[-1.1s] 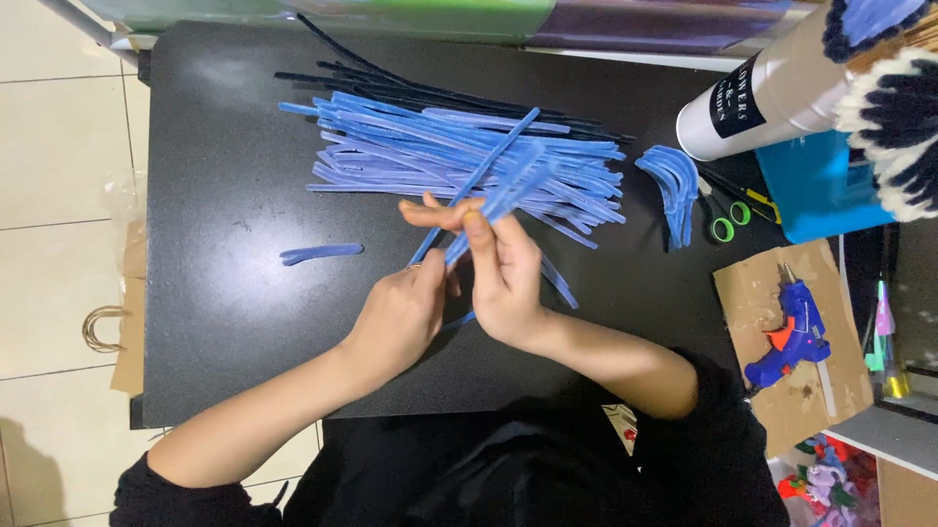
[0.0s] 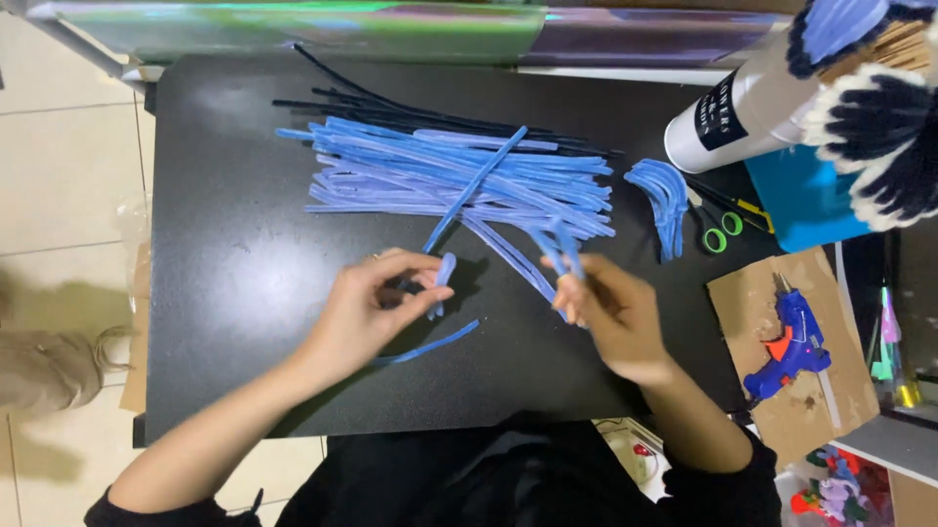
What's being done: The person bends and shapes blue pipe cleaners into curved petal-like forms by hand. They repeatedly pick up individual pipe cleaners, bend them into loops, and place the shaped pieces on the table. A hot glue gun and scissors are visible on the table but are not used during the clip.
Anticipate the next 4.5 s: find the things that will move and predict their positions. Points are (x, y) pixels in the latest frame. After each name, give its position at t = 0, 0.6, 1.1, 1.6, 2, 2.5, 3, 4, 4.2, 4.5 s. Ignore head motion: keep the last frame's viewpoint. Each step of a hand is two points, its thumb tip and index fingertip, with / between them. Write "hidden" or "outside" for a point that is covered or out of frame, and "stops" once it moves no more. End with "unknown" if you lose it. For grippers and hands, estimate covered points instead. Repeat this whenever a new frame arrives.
short folded lavender-blue pipe cleaner: (443, 281) (467, 327) (472, 327) (446, 261) (448, 262) (445, 261) (446, 259) (473, 280) (464, 298) (459, 287)
bunch of folded blue pipe cleaners: (564, 263) (531, 291) (549, 290) (523, 272) (504, 285) (519, 283) (532, 303) (521, 293) (507, 303) (479, 289)
left hand: (443, 299)/(447, 274) (476, 339)/(479, 326) (472, 347)/(480, 335) (452, 295)/(450, 271) (446, 298)/(446, 266) (441, 297)/(443, 266) (438, 295)/(444, 263) (451, 307)/(471, 294) (459, 313)/(473, 299) (454, 313)/(463, 292)
right hand: (566, 278)/(554, 269) (486, 311)/(482, 302) (494, 306)/(496, 299) (524, 281)/(507, 303) (502, 290)/(498, 327) (505, 289)/(505, 304) (508, 299)/(505, 308) (494, 282)/(486, 275) (481, 272)/(461, 275) (485, 206)/(462, 220)

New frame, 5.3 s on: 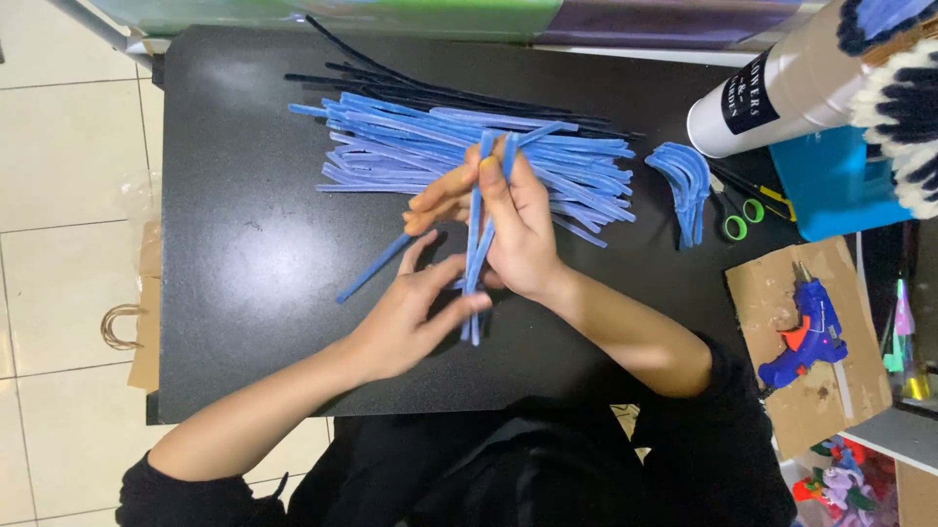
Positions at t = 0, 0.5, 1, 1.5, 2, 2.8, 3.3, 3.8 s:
short folded lavender-blue pipe cleaner: (469, 293) (466, 297) (464, 301) (507, 297) (475, 339) hidden hidden hidden
bunch of folded blue pipe cleaners: (479, 239) (509, 225) (568, 245) (584, 242) (569, 263) (570, 257) (576, 260) (590, 311)
left hand: (485, 297)/(493, 271) (455, 268)/(456, 246) (469, 281)/(479, 269) (485, 297)/(492, 292) (497, 306)/(517, 318) (478, 291)/(468, 293) (489, 289)/(477, 292) (489, 314)/(495, 323)
right hand: (501, 161)/(471, 173) (457, 242)/(436, 246) (514, 263)/(517, 251) (526, 254)/(530, 246) (506, 288)/(508, 281) (507, 262)/(517, 262) (513, 263)/(521, 262) (513, 308)/(503, 311)

